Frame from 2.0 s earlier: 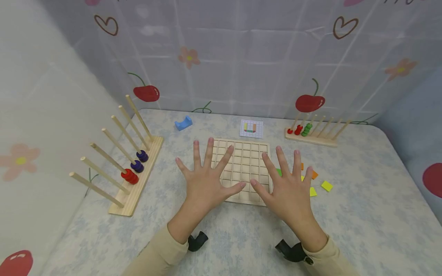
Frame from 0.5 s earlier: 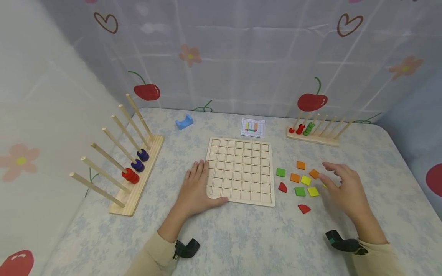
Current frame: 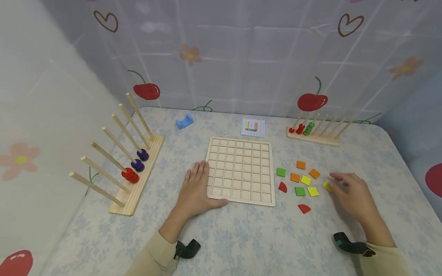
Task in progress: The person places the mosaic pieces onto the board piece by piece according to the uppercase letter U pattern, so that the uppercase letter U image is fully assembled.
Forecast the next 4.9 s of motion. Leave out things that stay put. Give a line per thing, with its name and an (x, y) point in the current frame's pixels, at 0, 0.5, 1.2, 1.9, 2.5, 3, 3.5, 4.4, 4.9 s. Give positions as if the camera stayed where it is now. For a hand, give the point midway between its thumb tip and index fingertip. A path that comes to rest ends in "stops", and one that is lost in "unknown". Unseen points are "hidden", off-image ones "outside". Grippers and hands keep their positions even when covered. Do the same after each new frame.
yellow square tile: (327, 186) (328, 185) (327, 182) (280, 157) (240, 150) (225, 148) stops
right hand: (331, 179) (330, 185) (328, 181) (283, 155) (242, 147) (226, 147) stops

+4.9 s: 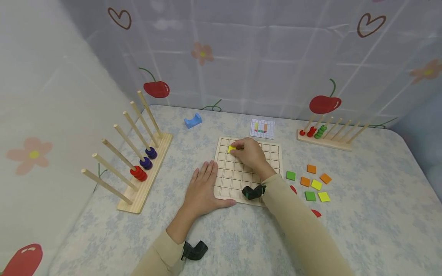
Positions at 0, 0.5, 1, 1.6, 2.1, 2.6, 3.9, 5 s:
yellow square tile: (316, 185) (316, 185) (316, 185) (316, 185) (316, 185) (315, 184) (316, 183) (268, 161)
right hand: (232, 150) (232, 151) (248, 154) (292, 165) (317, 175) (320, 180) (316, 186) (270, 160)

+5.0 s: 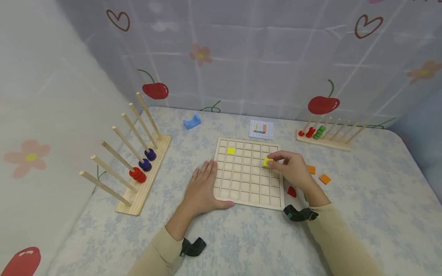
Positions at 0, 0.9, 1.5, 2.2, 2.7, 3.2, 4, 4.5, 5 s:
yellow square tile: (267, 162) (230, 157) stops
right hand: (269, 161) (231, 155) (230, 157) (246, 158) (291, 170) (322, 182) (327, 193) stops

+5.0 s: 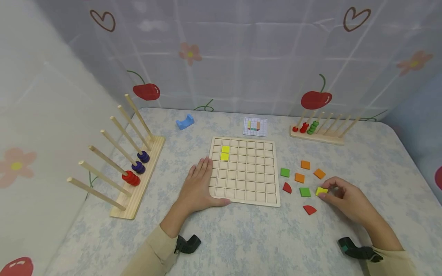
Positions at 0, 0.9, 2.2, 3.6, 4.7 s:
yellow square tile: (321, 191) (269, 170) (223, 164) stops
right hand: (322, 192) (271, 170) (224, 164) (275, 174) (286, 186)

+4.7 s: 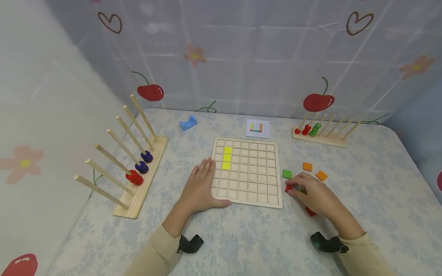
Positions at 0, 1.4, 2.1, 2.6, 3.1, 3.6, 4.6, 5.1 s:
red quarter-circle tile: (289, 189) (272, 175) (259, 174) (249, 170) (229, 171) (225, 171) stops
right hand: (288, 188) (271, 178) (260, 176) (249, 173) (229, 173) (225, 174) (234, 174) (267, 171)

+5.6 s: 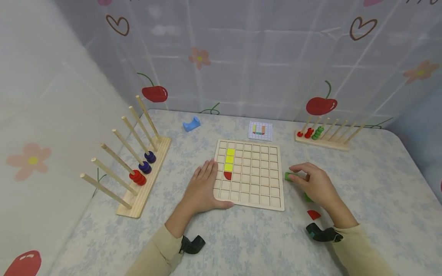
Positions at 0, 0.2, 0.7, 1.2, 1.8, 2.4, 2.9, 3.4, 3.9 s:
green square tile: (288, 176) (288, 176) (288, 176) (289, 176) (289, 177) (268, 173) (243, 174) (235, 175) (235, 177)
right hand: (290, 174) (291, 175) (289, 177) (289, 177) (290, 176) (270, 172) (244, 174) (236, 174) (236, 176)

